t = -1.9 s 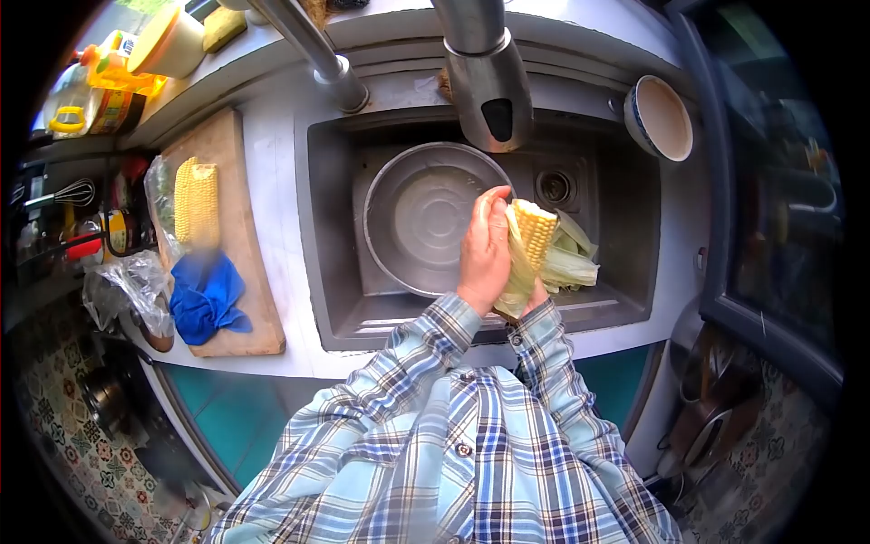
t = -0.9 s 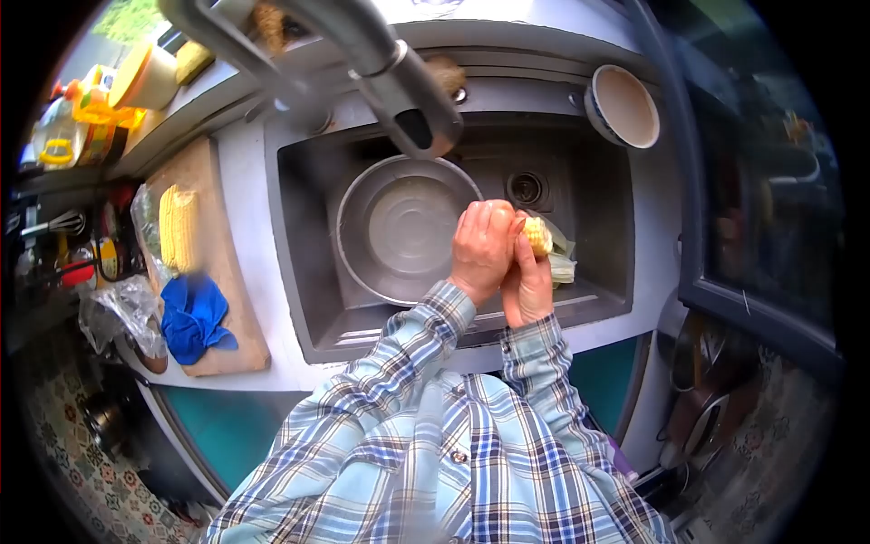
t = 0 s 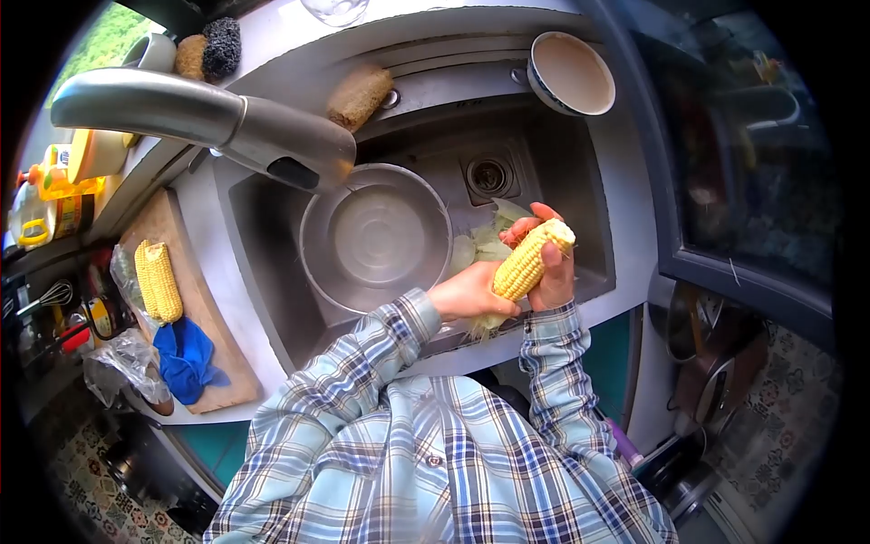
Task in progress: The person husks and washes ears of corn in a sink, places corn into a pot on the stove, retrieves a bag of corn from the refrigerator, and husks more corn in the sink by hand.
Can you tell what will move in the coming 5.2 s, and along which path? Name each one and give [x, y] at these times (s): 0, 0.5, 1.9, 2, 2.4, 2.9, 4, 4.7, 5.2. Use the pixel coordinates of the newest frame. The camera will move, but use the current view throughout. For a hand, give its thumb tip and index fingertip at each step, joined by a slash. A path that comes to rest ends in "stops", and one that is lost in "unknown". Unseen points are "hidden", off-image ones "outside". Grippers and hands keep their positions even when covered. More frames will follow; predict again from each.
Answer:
yellow ear of corn: [530, 260] [542, 258] [561, 189] [556, 209] [548, 261] [524, 271] [533, 261] [537, 266] [475, 260]
pale green corn husk: [487, 318] hidden [537, 308] [505, 262] [497, 258] stops
left hand: [520, 309]/[521, 276] [526, 301]/[523, 287] [519, 302]/[515, 295] [513, 282]/[509, 257] [508, 219]/[514, 215] [507, 233]/[509, 225] [500, 212]/[507, 210] [520, 229]/[520, 213] [383, 228]/[383, 223]
right hand: [550, 240]/[540, 209] [538, 243]/[539, 231] [533, 195]/[551, 178] [540, 207]/[552, 193] [542, 264]/[537, 235] [518, 271]/[509, 247] [533, 254]/[519, 243] [533, 259]/[526, 244] [463, 256]/[459, 235]

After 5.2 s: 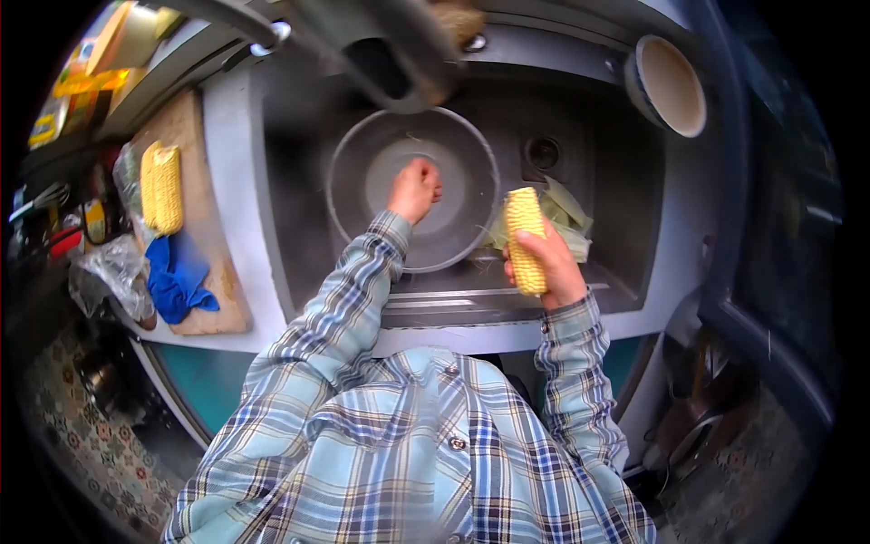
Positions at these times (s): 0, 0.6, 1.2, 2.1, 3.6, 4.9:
yellow ear of corn: [526, 241] [432, 212] [495, 196] [192, 205] [105, 411] hidden
pair of husked corn cobs: [162, 188] [162, 188] [162, 188] [153, 182] [112, 446] hidden
left hand: [428, 177]/[428, 172] [400, 197]/[395, 186] [409, 239]/[404, 219] [164, 200]/[134, 167] [108, 456]/[104, 439] [163, 528]/[167, 528]
right hand: [517, 234]/[513, 209] [433, 210]/[429, 182] [495, 204]/[498, 161] [187, 194]/[189, 195] [106, 418]/[107, 406] [49, 401]/[48, 398]

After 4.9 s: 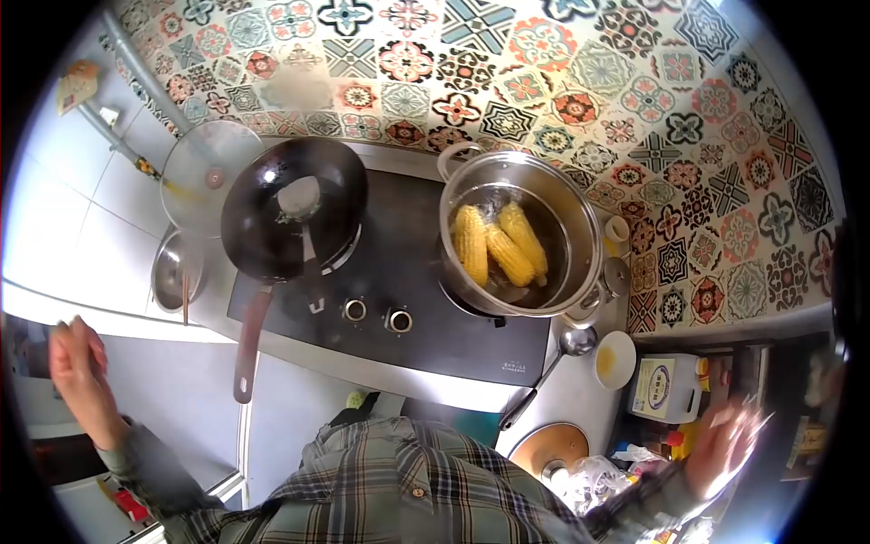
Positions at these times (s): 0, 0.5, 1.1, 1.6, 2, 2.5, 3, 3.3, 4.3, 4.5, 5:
refrigerator door: hidden hidden [36, 297] [36, 297] [36, 225] hidden [22, 338] [29, 334] hidden hidden hidden
left hand: [80, 323]/[88, 352] [170, 441]/[179, 441] [111, 441]/[113, 439] [41, 320]/[43, 314] [44, 258]/[45, 259] [36, 325]/[36, 324] [48, 349]/[51, 350] [35, 294]/[38, 296] unknown
right hand: [717, 414]/[721, 395] [192, 452]/[199, 455] [122, 427]/[123, 433] [56, 328]/[55, 330] [74, 365]/[71, 367] [54, 386]/[52, 386] [71, 442]/[75, 439] [82, 482]/[86, 478] unknown

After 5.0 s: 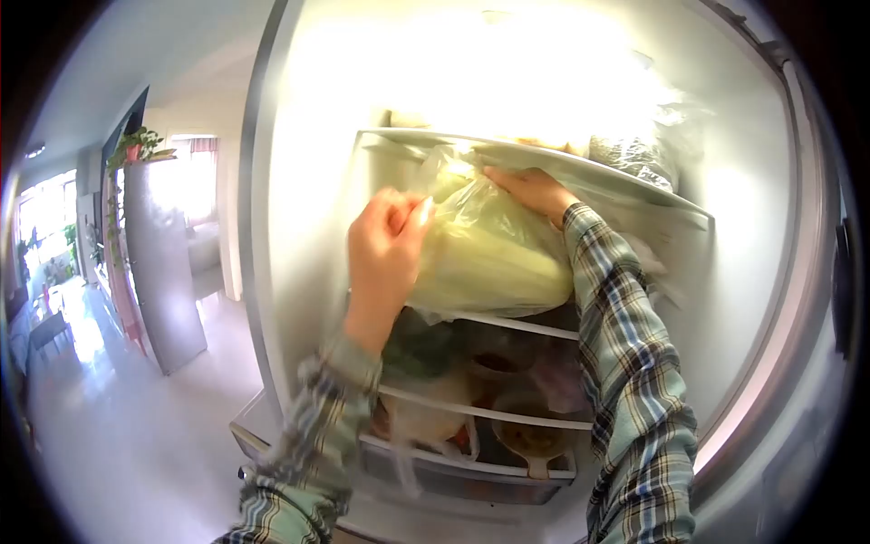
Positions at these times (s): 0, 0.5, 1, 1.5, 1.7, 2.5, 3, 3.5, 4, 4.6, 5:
refrigerator door: [802, 422] [802, 422] [802, 422] [802, 422] [802, 422] [802, 422] outside hidden hidden hidden hidden
plastic bag of corn: [487, 245] [460, 251] [475, 372] outside outside hidden hidden hidden hidden hidden hidden
left hand: [421, 215]/[414, 236] [406, 309]/[431, 303] [407, 402]/[442, 395] outside outside outside unknown
right hand: [490, 173]/[498, 177] [504, 171]/[500, 176] [578, 279]/[580, 262] outside outside unknown

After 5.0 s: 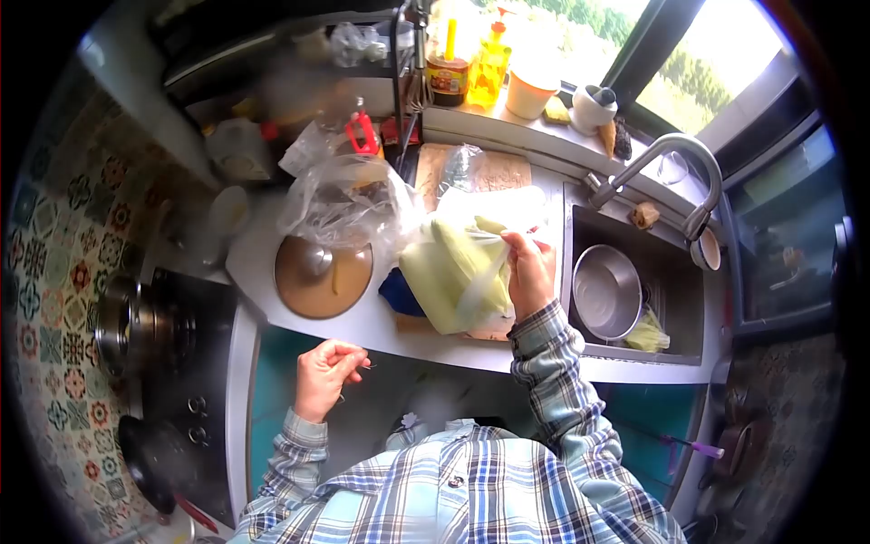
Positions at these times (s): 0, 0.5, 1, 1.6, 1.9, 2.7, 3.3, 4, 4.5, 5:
plastic bag of corn: [462, 269] [471, 255] [471, 255] [471, 255] [471, 255] [471, 255] [469, 251] [475, 248] [495, 233] [492, 255]
ear of corn with green husk: hidden hidden hidden hidden hidden hidden hidden hidden [548, 210] [566, 228]
left hand: [362, 355]/[360, 354] [668, 267]/[677, 264] [569, 359]/[574, 349] [491, 488]/[487, 479] [471, 421]/[474, 412] [509, 402]/[518, 395] [524, 249]/[528, 229] [499, 250]/[503, 236] [533, 266]/[543, 254] [551, 249]/[547, 213]
right hand: [509, 235]/[511, 238] [611, 325]/[609, 313] [613, 415]/[608, 415] [620, 418]/[620, 420] [598, 466]/[597, 466] [588, 470]/[590, 467] [534, 243]/[533, 226] [539, 248]/[537, 212] [588, 190]/[586, 181] [588, 203]/[587, 193]

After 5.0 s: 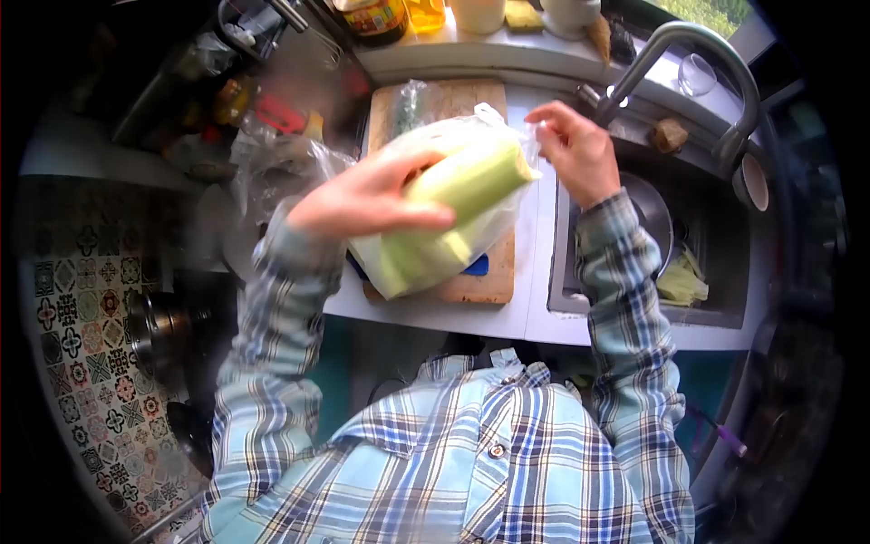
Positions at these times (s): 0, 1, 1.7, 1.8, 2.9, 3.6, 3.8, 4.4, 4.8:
ear of corn with green husk: [469, 184] [744, 305] [747, 304] [751, 315] [689, 464] [655, 514] [644, 511] [617, 520] [615, 521]
left hand: [447, 219]/[457, 161] [738, 296]/[747, 278] [738, 277]/[739, 278] [735, 278]/[739, 283] [676, 427]/[674, 435] [662, 494]/[659, 492] [649, 493]/[643, 497] [625, 504]/[622, 509] [626, 506]/[619, 504]
right hand: [539, 130]/[536, 116] [700, 326]/[732, 304] [720, 321]/[743, 310] [732, 336]/[736, 311] [690, 480]/[686, 460] [655, 519]/[657, 513] [647, 520]/[649, 514] [614, 532]/[621, 523] [612, 524]/[610, 510]

